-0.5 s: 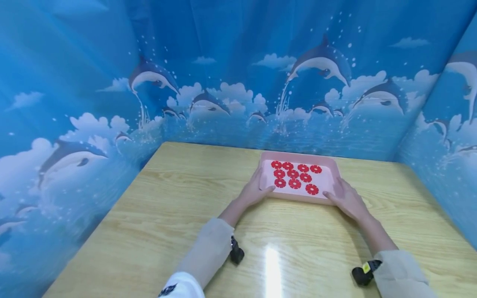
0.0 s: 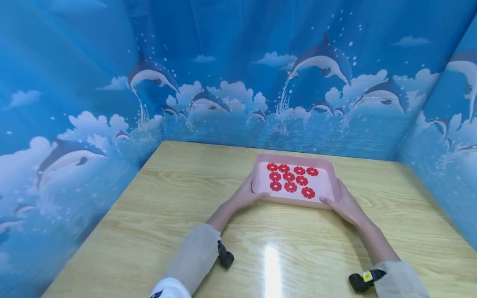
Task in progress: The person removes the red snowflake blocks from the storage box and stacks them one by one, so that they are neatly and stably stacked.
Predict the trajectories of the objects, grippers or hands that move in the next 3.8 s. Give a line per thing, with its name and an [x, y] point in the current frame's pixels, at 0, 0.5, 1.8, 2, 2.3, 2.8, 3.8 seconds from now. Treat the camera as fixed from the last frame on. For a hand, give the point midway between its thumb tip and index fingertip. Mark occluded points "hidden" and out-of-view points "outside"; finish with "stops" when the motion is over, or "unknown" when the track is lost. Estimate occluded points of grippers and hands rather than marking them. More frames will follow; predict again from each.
pink plastic tray: [295, 180] [290, 185] [273, 196] [270, 197] [266, 199] [261, 203] [258, 203]
red snowflake block: [308, 193] [303, 198] [287, 209] [284, 210] [280, 213] [275, 217] [274, 217]
red snowflake block: [312, 171] [308, 175] [294, 183] [292, 185] [288, 187] [284, 191] [282, 191]
red snowflake block: [302, 180] [296, 184] [282, 195] [279, 196] [275, 199] [270, 201] [269, 202]
left hand: [265, 177] [257, 184] [237, 197] [234, 198] [227, 201] [220, 205] [216, 187]
right hand: [330, 187] [325, 192] [307, 204] [304, 206] [300, 209] [295, 213] [278, 215]

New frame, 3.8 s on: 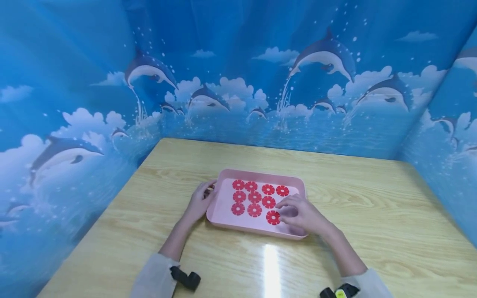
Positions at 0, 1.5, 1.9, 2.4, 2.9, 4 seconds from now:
red snowflake block: [274, 218] [273, 218] [273, 218] [274, 219] [279, 211] [326, 199]
right hand: [277, 215] [278, 220] [277, 221] [278, 221] [284, 215] [331, 203]

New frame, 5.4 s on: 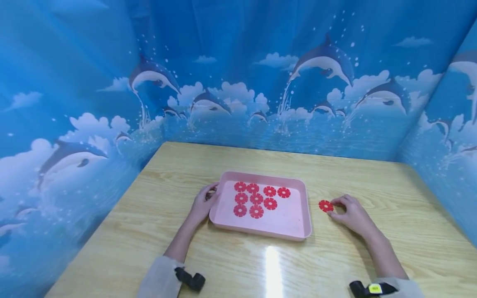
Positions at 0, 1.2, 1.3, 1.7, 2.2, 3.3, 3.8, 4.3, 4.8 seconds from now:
red snowflake block: [284, 193] [284, 193] [284, 193] [284, 192] [283, 192] [281, 195] [291, 191] [314, 191] [327, 197]
right hand: [330, 208] [282, 187] [282, 187] [285, 192] [285, 194] [282, 196] [295, 193] [318, 193] [332, 200]

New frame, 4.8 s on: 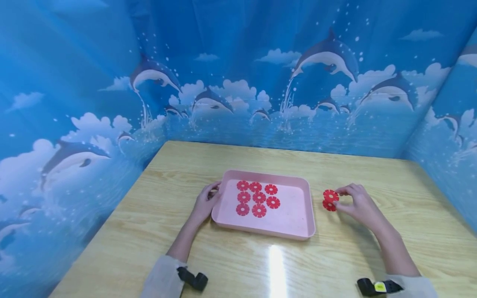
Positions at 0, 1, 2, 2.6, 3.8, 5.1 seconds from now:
right hand: [336, 199] [335, 206] [334, 205] [333, 205] [333, 205] [293, 188]

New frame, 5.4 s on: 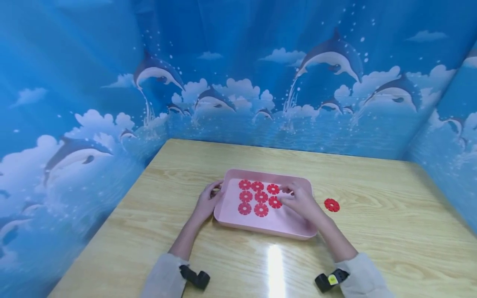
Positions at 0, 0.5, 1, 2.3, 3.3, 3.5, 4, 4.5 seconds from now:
red snowflake block: [275, 202] [275, 201] [275, 202] [294, 193] [334, 193] [334, 195] [334, 201] [333, 202]
right hand: [279, 194] [278, 202] [278, 204] [298, 196] [339, 196] [339, 198] [339, 203] [338, 205]

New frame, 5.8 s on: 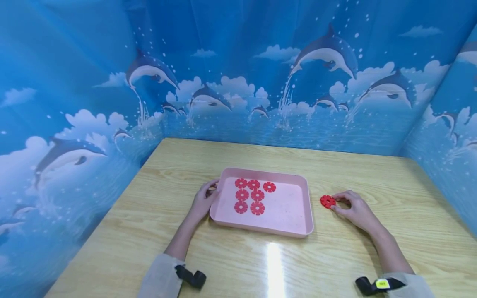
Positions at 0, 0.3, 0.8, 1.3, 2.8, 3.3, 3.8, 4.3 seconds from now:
right hand: [332, 202] [331, 203] [332, 202] [332, 202] [288, 193] [261, 207] stops

